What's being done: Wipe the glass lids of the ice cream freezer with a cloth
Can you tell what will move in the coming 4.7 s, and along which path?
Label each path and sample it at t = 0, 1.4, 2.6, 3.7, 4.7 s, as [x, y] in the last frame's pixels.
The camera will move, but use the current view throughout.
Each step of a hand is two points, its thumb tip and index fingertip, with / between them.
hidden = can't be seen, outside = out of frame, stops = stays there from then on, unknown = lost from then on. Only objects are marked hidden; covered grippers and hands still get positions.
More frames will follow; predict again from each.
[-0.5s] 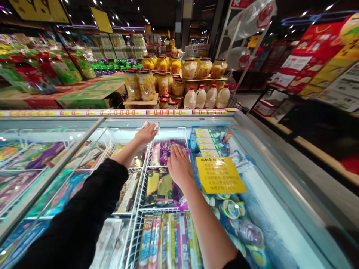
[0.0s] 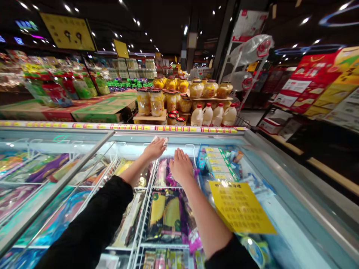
white cloth: [160, 140] [159, 136] [171, 137] [179, 143] [182, 137]
left hand: [165, 145]/[166, 138] [165, 140]/[166, 134] [177, 143]/[177, 136] [182, 150]/[185, 143] [186, 142]/[186, 135]
right hand: [171, 157]/[175, 148] [175, 157]/[178, 149] [182, 153]/[187, 144] [192, 153]/[193, 146] [192, 152]/[192, 146]

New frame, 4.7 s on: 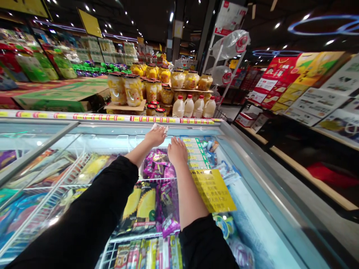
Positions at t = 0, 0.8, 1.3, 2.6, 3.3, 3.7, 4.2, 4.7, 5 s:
white cloth: [160, 129] [166, 135] [168, 129] [180, 131] [184, 134] [181, 127] [157, 129] [158, 140] [144, 133]
left hand: [165, 134]/[165, 128] [169, 141]/[171, 133] [172, 136]/[173, 129] [183, 137]/[184, 131] [186, 139]/[188, 133] [186, 133]/[187, 128] [163, 134]/[163, 128] [159, 146]/[161, 137] [152, 139]/[151, 131]
right hand: [170, 144]/[171, 138] [178, 144]/[182, 138] [176, 145]/[182, 139] [191, 146]/[191, 139] [195, 145]/[199, 139] [193, 146]/[195, 139] [183, 149]/[184, 141] [174, 153]/[173, 144] [166, 156]/[167, 146]

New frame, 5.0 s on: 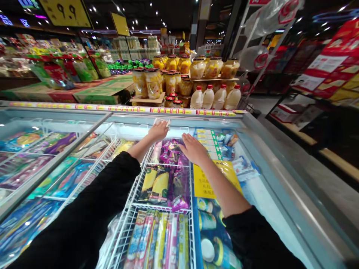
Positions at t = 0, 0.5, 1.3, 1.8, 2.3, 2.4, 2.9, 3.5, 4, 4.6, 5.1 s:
white cloth: [162, 123] [159, 128] [156, 134] [152, 145] [164, 159] [161, 169] [157, 149] [152, 172] [134, 200] [128, 199] [138, 187]
left hand: [168, 129]/[169, 122] [164, 135]/[165, 127] [160, 140]/[162, 131] [156, 156]/[161, 144] [166, 169]/[173, 155] [161, 177]/[169, 162] [162, 159]/[165, 146] [159, 186]/[165, 167] [141, 221]/[144, 186] [104, 207]/[115, 182] [114, 204]/[127, 182]
right hand: [180, 145]/[182, 136] [184, 144]/[184, 135] [180, 169]/[186, 156] [178, 175]/[185, 160] [180, 175]/[183, 160] [180, 174]/[183, 160] [180, 172]/[182, 157] [181, 180]/[182, 164] [149, 204]/[151, 177] [125, 217]/[129, 190] [129, 200]/[139, 178]

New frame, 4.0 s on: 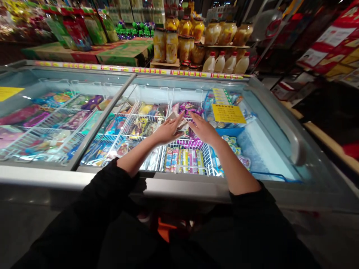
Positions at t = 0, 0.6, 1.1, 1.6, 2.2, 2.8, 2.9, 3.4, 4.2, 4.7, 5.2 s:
white cloth: [178, 121] [171, 124] [174, 119] [176, 122] [175, 127] [173, 133] [179, 130] [173, 139] [187, 159] [199, 161] [203, 155]
left hand: [183, 133]/[184, 112] [159, 125]/[163, 111] [162, 127]/[166, 117] [160, 128]/[164, 117] [160, 128]/[164, 117] [161, 127]/[165, 116] [161, 128]/[165, 117] [164, 142]/[171, 131] [160, 159]/[167, 147] [172, 161]/[179, 149] [173, 163]/[180, 150]
right hand: [188, 122]/[186, 110] [172, 132]/[169, 121] [171, 125]/[173, 116] [173, 131]/[173, 121] [173, 138]/[170, 128] [171, 144]/[167, 132] [177, 140]/[174, 129] [172, 154]/[166, 143] [195, 172]/[175, 162] [203, 173]/[190, 160] [205, 167]/[192, 153]

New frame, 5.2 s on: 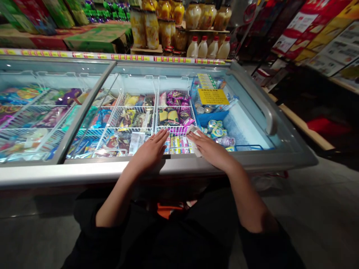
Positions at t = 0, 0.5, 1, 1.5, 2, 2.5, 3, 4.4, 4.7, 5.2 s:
white cloth: [193, 135] [191, 125] [187, 126] [181, 131] [195, 140] [201, 131] [204, 111] [192, 103] [185, 96] [182, 96]
left hand: [165, 146]/[171, 133] [166, 146]/[172, 134] [166, 146]/[172, 135] [166, 146]/[172, 136] [170, 143]/[176, 133] [181, 141]/[184, 130] [178, 140]/[179, 127] [177, 116]/[178, 106] [175, 114]/[176, 105] [172, 108]/[174, 99]
right hand: [196, 145]/[183, 135] [196, 137]/[183, 126] [193, 137]/[178, 127] [189, 143]/[174, 135] [201, 149]/[186, 142] [204, 141]/[192, 130] [202, 118]/[197, 110] [189, 109]/[188, 102] [184, 100]/[182, 94] [181, 102]/[179, 94]

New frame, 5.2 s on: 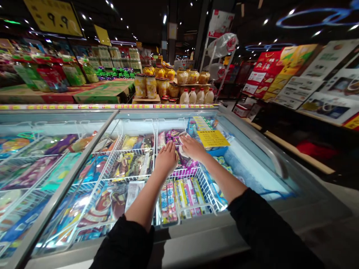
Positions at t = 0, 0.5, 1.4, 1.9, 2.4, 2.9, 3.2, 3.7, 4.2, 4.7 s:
white cloth: [183, 140] [186, 138] [198, 146] [208, 160] [217, 166] [220, 187] [221, 197] [218, 193] [236, 196] [240, 198]
left hand: [176, 153]/[176, 144] [176, 154]/[178, 143] [183, 162]/[182, 151] [186, 168]/[186, 155] [191, 182]/[193, 166] [193, 198]/[197, 179] [208, 211]/[210, 190] [208, 214]/[207, 190] [209, 220]/[213, 193] [207, 214]/[209, 190]
right hand: [183, 145]/[180, 137] [184, 144]/[183, 136] [198, 148]/[197, 140] [208, 163]/[203, 152] [221, 175]/[209, 163] [228, 199]/[210, 190] [224, 215]/[212, 200] [233, 208]/[211, 195] [237, 211]/[225, 189] [247, 206]/[225, 189]

